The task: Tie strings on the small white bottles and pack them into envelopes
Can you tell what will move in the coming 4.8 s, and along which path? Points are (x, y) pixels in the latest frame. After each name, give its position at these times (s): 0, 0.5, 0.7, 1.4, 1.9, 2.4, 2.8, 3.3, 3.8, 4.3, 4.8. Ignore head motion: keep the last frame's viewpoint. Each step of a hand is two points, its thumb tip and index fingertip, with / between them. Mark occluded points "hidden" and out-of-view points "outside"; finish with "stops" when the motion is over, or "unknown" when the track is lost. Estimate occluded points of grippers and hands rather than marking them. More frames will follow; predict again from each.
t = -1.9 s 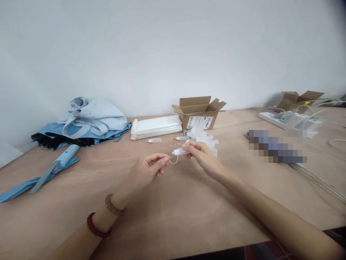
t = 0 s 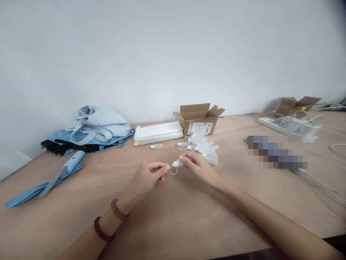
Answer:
small white bottle with string: (179, 163) (179, 166) (179, 165) (178, 164) (177, 164) (177, 161) (170, 155) (157, 150) (157, 148) stops
left hand: (169, 167)/(172, 171) (171, 171)/(173, 177) (172, 169)/(172, 175) (170, 166)/(170, 172) (170, 167)/(169, 174) (167, 160)/(170, 166) (161, 158)/(160, 164) (151, 151)/(150, 157) (150, 150)/(148, 156) (149, 148)/(149, 153) (145, 148)/(146, 152)
right hand: (181, 156)/(182, 165) (180, 160)/(179, 167) (180, 159)/(179, 164) (179, 158)/(179, 164) (179, 160)/(177, 164) (180, 158)/(178, 161) (181, 156)/(179, 153) (186, 149)/(183, 148) (183, 147)/(183, 150) (182, 147)/(182, 151) (182, 145)/(179, 143)

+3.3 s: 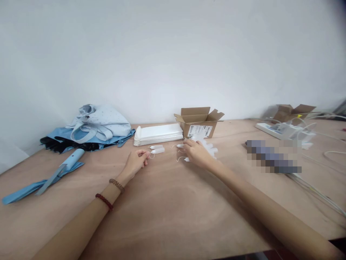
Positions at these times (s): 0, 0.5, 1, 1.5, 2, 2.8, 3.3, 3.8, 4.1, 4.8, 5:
small white bottle with string: hidden hidden (181, 146) (179, 144) (173, 146) (171, 160) (169, 162) (168, 164) (168, 165) stops
left hand: (151, 152)/(150, 157) (150, 151)/(148, 156) (150, 148)/(149, 153) (146, 149)/(146, 153) (159, 148)/(158, 154) (162, 159)/(164, 163) (162, 160)/(163, 165) (163, 162)/(164, 168) (165, 165)/(163, 170) stops
right hand: (186, 150)/(183, 150) (183, 149)/(183, 151) (182, 149)/(182, 152) (181, 146)/(179, 145) (176, 147)/(171, 145) (177, 162)/(169, 158) (177, 164)/(167, 161) (173, 167)/(164, 164) (174, 167)/(165, 164) (172, 168)/(164, 165) (170, 168)/(163, 164)

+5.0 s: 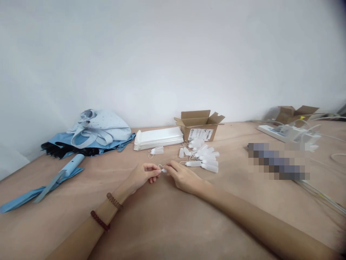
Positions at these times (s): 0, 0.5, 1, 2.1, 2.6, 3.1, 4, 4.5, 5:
small white bottle with string: (165, 170) (159, 156) stops
small white bottle with string: hidden hidden (184, 152) (175, 157) (171, 161) (171, 161) (171, 167) (171, 169) (174, 163)
left hand: (163, 171)/(161, 175) (151, 159)/(152, 161) (150, 158)/(150, 161) (158, 161)/(160, 158) (162, 164)/(161, 166) (162, 164)/(160, 164) (163, 169)/(161, 170) (163, 171)/(163, 174) (160, 163)/(162, 167)
right hand: (170, 173)/(163, 170) (175, 161)/(178, 156) (179, 159)/(180, 156) (177, 159)/(175, 156) (176, 162)/(172, 158) (176, 162)/(173, 159) (175, 167)/(173, 166) (175, 169)/(173, 168) (178, 164)/(177, 166)

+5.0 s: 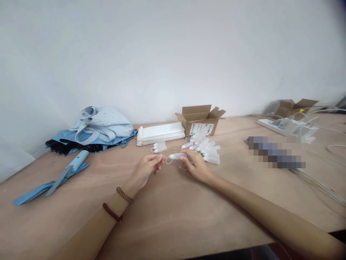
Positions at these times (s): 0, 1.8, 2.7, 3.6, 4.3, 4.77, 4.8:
small white bottle with string: (177, 156) (161, 152) stops
left hand: (163, 156)/(165, 161) (158, 155)/(159, 154) (167, 156)/(167, 157) (167, 157)/(167, 162) (169, 158)/(168, 163) stops

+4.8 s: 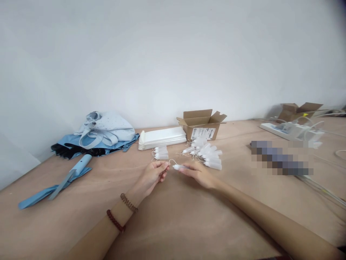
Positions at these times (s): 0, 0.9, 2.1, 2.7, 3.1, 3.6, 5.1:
small white bottle with string: (179, 168) (179, 167) (179, 169) (179, 166) (180, 169) (179, 166) (164, 160)
left hand: (171, 163)/(170, 168) (171, 163)/(169, 168) (171, 164)/(171, 169) (170, 161)/(171, 166) (172, 166)/(171, 171) (170, 161)/(172, 170) (154, 163)/(155, 164)
right hand: (179, 168)/(182, 176) (178, 168)/(186, 176) (178, 168)/(181, 178) (178, 167)/(180, 176) (179, 168)/(182, 178) (180, 164)/(184, 176) (186, 152)/(184, 153)

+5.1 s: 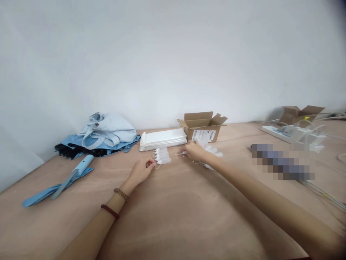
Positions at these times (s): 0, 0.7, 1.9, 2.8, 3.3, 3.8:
small white bottle with string: (189, 152) (181, 168) (179, 172) stops
left hand: (155, 164)/(155, 165) (165, 164)/(168, 160) (172, 167)/(174, 172) (173, 167)/(174, 174) stops
right hand: (186, 154)/(184, 154) (181, 167)/(178, 173) (180, 170)/(176, 174) (180, 170)/(176, 174) (178, 172)/(175, 168) (178, 171)/(177, 166)

